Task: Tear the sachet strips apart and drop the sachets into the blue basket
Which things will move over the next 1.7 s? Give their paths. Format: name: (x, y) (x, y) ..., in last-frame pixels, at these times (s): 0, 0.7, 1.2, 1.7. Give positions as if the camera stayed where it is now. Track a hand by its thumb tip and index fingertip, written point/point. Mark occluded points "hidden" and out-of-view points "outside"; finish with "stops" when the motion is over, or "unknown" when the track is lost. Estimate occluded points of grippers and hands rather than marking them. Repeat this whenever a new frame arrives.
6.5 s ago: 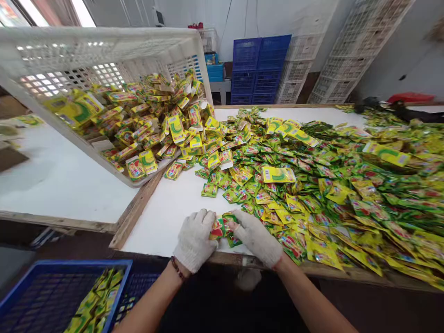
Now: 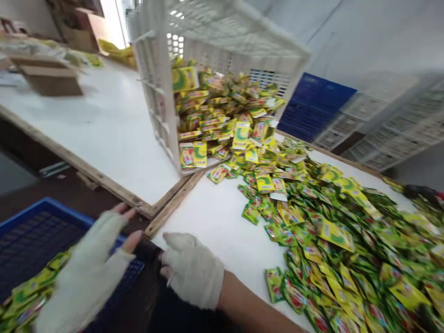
small yellow-green carton: (265, 183) (283, 188) (252, 186) (257, 201)
left hand: (132, 237)/(133, 215) (274, 206)/(265, 198) (245, 186)/(239, 178) (248, 208)/(237, 201)
right hand: (162, 271)/(162, 261) (321, 245)/(309, 236) (305, 240)/(300, 235) outside

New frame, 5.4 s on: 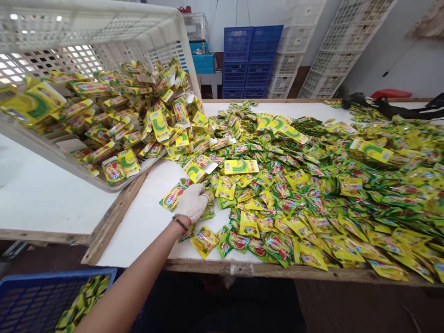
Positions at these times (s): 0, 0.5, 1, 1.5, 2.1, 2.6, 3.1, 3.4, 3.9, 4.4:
small yellow-green carton: (175, 195) (175, 195) (175, 195) (175, 195) (175, 195) (180, 193) (186, 223) (196, 227) (202, 231) (200, 228)
yellow sachet: (225, 187) (228, 184) (197, 202) (183, 216) (200, 216) (208, 212) (206, 210) (209, 218) hidden hidden
green sachet: hidden hidden (217, 219) (204, 211) (203, 212) (206, 210) (205, 209) (209, 215) hidden hidden
left hand: (208, 191)/(203, 198) (222, 193)/(228, 188) (196, 199)/(194, 199) (184, 215)/(183, 212) (207, 223)/(206, 223) (189, 196)/(180, 191) (184, 232)/(179, 218) (187, 238)/(189, 220) (187, 242)/(192, 223) (186, 237)/(191, 219)

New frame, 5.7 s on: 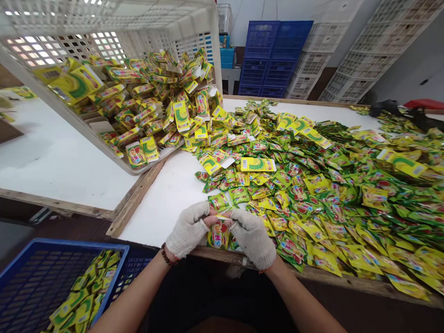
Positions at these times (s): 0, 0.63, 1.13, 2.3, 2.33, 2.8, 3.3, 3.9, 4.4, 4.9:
small yellow-green carton: (211, 164) (211, 164) (211, 164) (211, 164) (211, 164) (211, 164) (204, 156) (207, 208) (208, 211) (210, 211)
yellow sachet: (220, 233) (220, 233) (220, 233) (203, 203) (203, 204) (228, 196) (243, 188) (231, 198) (226, 209) (225, 209)
green sachet: (219, 201) (219, 201) (219, 201) (223, 203) (220, 204) (229, 195) (239, 188) (228, 197) (224, 208) (223, 208)
right hand: (227, 218)/(221, 217) (228, 225)/(220, 223) (223, 202)/(226, 200) (225, 203)/(231, 207) (224, 204)/(231, 208) (228, 198)/(228, 194) (239, 188)/(237, 183) (229, 193)/(229, 191) (224, 207)/(222, 203) (225, 207)/(228, 210)

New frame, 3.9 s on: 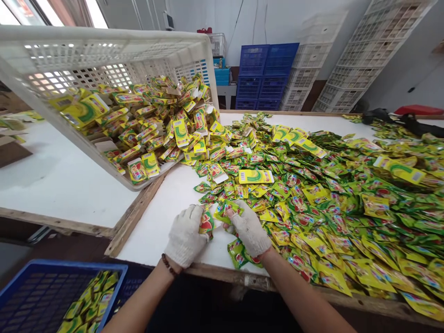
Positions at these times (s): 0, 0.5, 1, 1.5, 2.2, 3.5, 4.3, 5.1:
small yellow-green carton: (206, 223) (208, 227) (209, 226) (213, 223) (212, 245) (209, 248) (209, 250) hidden
yellow sachet: (228, 213) (225, 224) (222, 225) hidden hidden hidden hidden hidden
green sachet: (226, 211) (224, 223) (222, 223) hidden hidden hidden hidden hidden
left hand: (205, 227)/(203, 209) (199, 234)/(208, 216) (204, 234)/(210, 215) (213, 232)/(211, 211) (216, 226)/(211, 215) (207, 225)/(206, 230) (204, 236)/(206, 233) (210, 232)/(206, 223)
right hand: (227, 207)/(227, 205) (223, 222)/(222, 217) (224, 222)/(228, 225) (221, 232)/(221, 238) (220, 237)/(213, 238) (217, 228)/(215, 227) (217, 239)/(212, 234) (258, 206)/(253, 207)

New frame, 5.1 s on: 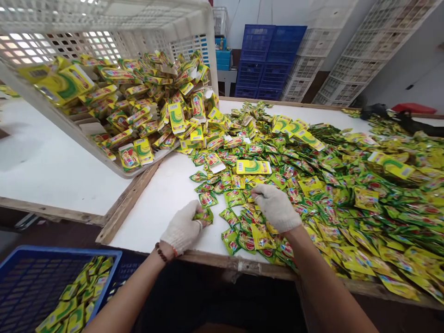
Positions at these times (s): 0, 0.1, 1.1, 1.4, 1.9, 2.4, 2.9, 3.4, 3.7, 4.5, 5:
small yellow-green carton: (215, 162) (215, 162) (215, 162) (215, 162) (215, 160) (206, 164) (208, 207) (208, 209) (211, 212) (216, 215) (209, 217)
green sachet: (204, 217) (203, 213) (216, 218) hidden hidden hidden hidden hidden hidden hidden hidden
yellow sachet: hidden (262, 210) (221, 220) (230, 204) (239, 191) (238, 189) (227, 206) (229, 215) (229, 205) hidden hidden
left hand: (206, 220)/(202, 212) (209, 217)/(205, 206) (219, 218)/(221, 210) (219, 193)/(221, 190) (205, 165)/(212, 159) (207, 174)/(204, 164) (206, 211)/(208, 198) (201, 211)/(211, 200) (206, 216)/(211, 201) (212, 219)/(216, 203) (212, 210)/(209, 208)
right hand: (254, 196)/(249, 198) (265, 208)/(260, 205) (224, 211)/(225, 212) (230, 199)/(226, 196) (237, 187)/(235, 188) (237, 186)/(235, 187) (226, 203)/(228, 207) (227, 209)/(231, 213) (229, 200)/(230, 205) (221, 225)/(213, 223) (222, 203)/(221, 196)

